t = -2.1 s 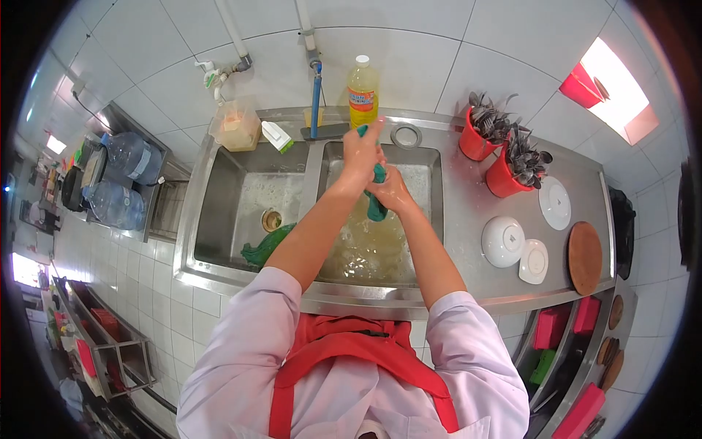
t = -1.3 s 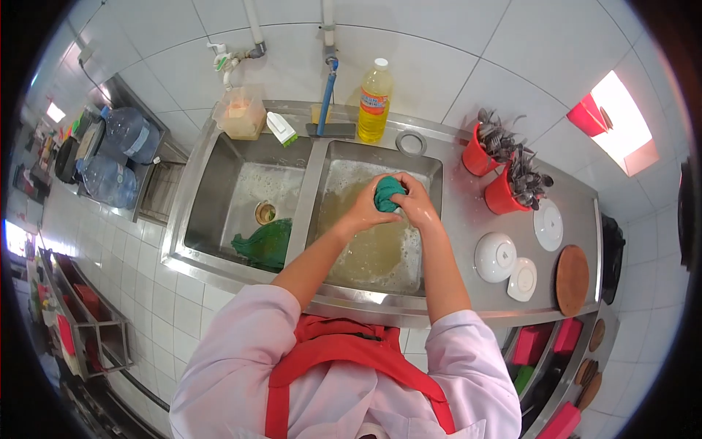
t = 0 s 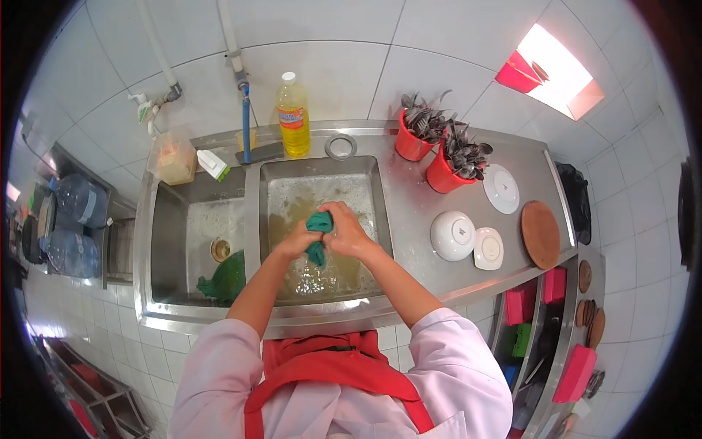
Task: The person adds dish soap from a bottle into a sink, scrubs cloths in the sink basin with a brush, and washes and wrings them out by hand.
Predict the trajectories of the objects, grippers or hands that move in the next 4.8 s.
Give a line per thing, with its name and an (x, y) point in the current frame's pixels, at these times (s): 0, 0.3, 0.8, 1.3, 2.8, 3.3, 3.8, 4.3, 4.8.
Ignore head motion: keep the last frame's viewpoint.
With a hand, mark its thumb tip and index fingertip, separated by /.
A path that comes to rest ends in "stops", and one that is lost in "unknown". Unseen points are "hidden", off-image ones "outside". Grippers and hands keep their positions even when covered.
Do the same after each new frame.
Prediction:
small teal cloth: (318, 230) (310, 263) (296, 235) (317, 255) hidden hidden (341, 157) (302, 280) (320, 262)
left hand: (326, 239)/(327, 226) (332, 261)/(326, 261) (320, 253)/(319, 249) (323, 260)/(317, 260) (330, 266)/(327, 262) (308, 223)/(309, 218) (326, 143)/(324, 133) (288, 285)/(289, 278) (338, 272)/(336, 270)
right hand: (327, 235)/(322, 213) (329, 246)/(320, 237) (322, 257)/(325, 259) (335, 260)/(332, 247) (326, 253)/(322, 244) (303, 234)/(310, 235) (348, 171)/(302, 178) (348, 272)/(349, 251) (344, 251)/(353, 238)

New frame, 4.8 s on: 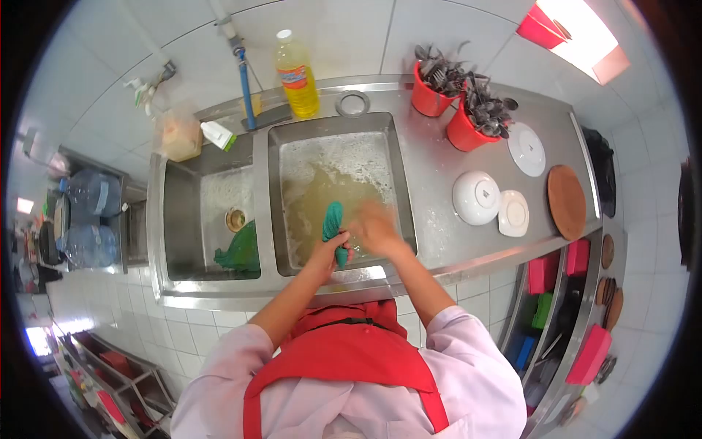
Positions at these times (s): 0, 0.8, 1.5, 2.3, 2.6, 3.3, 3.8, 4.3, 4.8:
small teal cloth: (333, 228) (411, 268) (392, 283) (396, 287) stops
dark green ragged cloth: (240, 249) (240, 249) (240, 249) (241, 245) (236, 245) (223, 243) (220, 213) (229, 200) (232, 201)
white scrub brush with green bristles: (218, 135) (218, 135) (218, 135) (218, 135) (218, 135) (257, 225) (261, 188) (218, 200) (242, 182)
left hand: (352, 239)/(350, 236) (355, 277)/(350, 281) (238, 269)/(238, 262) (233, 245)/(232, 240) (225, 249)/(226, 248) (218, 238)/(220, 235) (214, 201)/(215, 199) (223, 222)/(209, 204) unknown
right hand: (358, 216)/(367, 201) (412, 276)/(419, 261) (388, 293)/(397, 275) (266, 270)/(265, 257) (205, 170)/(203, 152) (245, 233)/(257, 221) (247, 196)/(262, 187) (217, 211)/(217, 189) (237, 195)/(232, 176)

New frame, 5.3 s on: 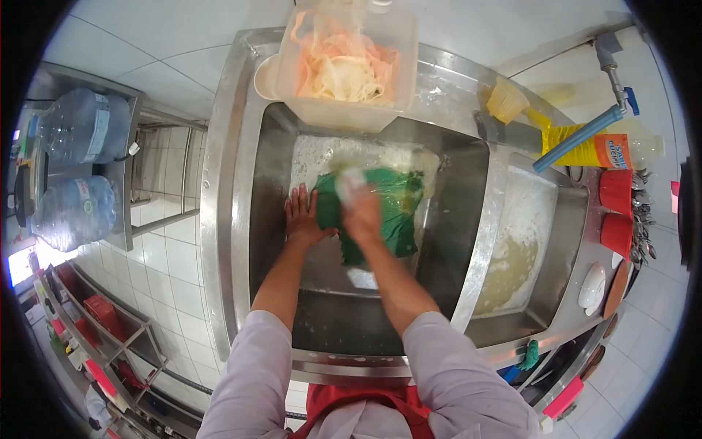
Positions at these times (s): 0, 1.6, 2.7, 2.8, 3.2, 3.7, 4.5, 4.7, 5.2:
dark green ragged cloth: (378, 212) (380, 210) (360, 212) (359, 212) hidden hidden (364, 210) (363, 211) (344, 206)
white scrub brush with green bristles: (350, 188) (333, 206) (339, 195) (368, 186) (375, 186) (408, 180) (408, 187) (396, 213) (352, 170)
right hand: (360, 200)/(369, 175) (346, 211)/(355, 191) (361, 201)/(369, 173) (375, 201)/(371, 174) (375, 203)/(375, 178) (398, 196)/(416, 171) (399, 203)/(425, 181) (386, 224)/(416, 208) (355, 188)/(361, 159)

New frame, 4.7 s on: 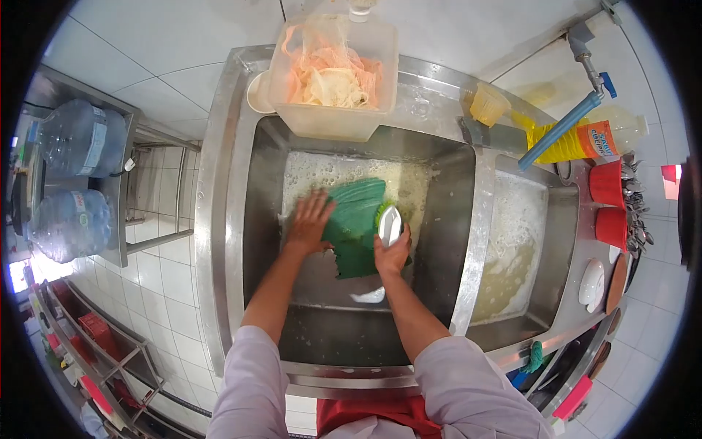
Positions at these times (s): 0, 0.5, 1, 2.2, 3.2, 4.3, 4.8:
dark green ragged cloth: (355, 224) (336, 220) (336, 221) (330, 221) hidden hidden hidden
white scrub brush with green bristles: (388, 225) (343, 185) (366, 187) (327, 205) (349, 197) (379, 187) (309, 234)
left hand: (331, 246)/(328, 200) (333, 253)/(304, 222) (333, 219)/(326, 186) (324, 270)/(291, 234) unknown
right hand: (379, 235)/(408, 219) (346, 201)/(351, 172) (357, 194)/(373, 183) (337, 219)/(330, 200) (350, 213)/(355, 188) (370, 206)/(377, 180) (332, 236)/(326, 213)

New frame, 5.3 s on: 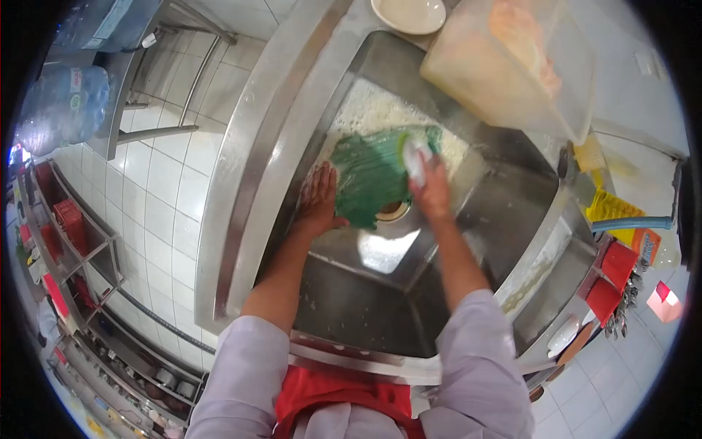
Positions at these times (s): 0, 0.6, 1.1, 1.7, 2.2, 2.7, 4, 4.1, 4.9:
dark green ragged cloth: (375, 176) (395, 169) (374, 170) (381, 172) (386, 173) hidden (390, 175) (394, 175) (372, 181)
white scrub brush with green bristles: (415, 158) (354, 155) (408, 134) (392, 159) (451, 157) (422, 161) (451, 197) (451, 197) (467, 184)
right hand: (413, 180)/(420, 150) (396, 150)/(399, 118) (400, 157)/(412, 127) (407, 174)/(421, 155) (434, 174)/(451, 153) (418, 177)/(439, 157) (453, 150)/(457, 141) (464, 148)/(466, 140) (431, 226)/(447, 198)

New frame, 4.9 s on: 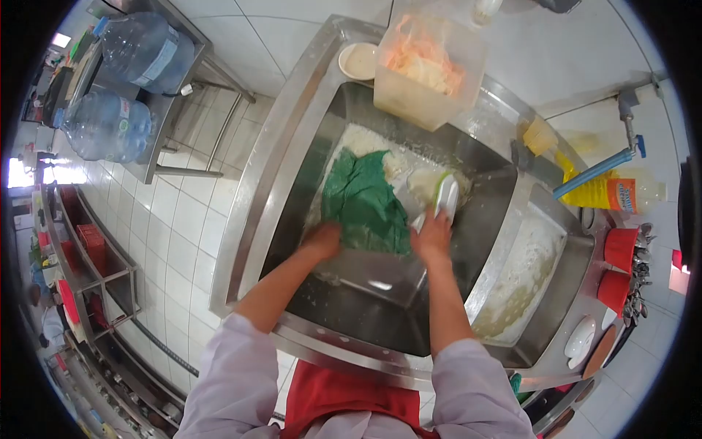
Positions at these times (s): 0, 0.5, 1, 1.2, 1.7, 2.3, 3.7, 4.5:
dark green ragged cloth: (364, 203) (359, 202) (368, 189) (364, 204) hidden hidden (391, 199) (391, 199)
white scrub brush with green bristles: (444, 196) (409, 180) (341, 198) (363, 160) (340, 210) (367, 174) (367, 195) (340, 229)
left hand: (335, 247)/(336, 227) (359, 239)/(317, 226) (365, 245)/(320, 225) (364, 244)/(319, 224) unknown
right hand: (415, 233)/(426, 208) (397, 196)/(419, 171) (355, 197)/(341, 177) (364, 174)/(356, 152) (356, 201)/(351, 177) (371, 183)/(371, 160) (377, 203)/(389, 184) (392, 204)/(395, 181)

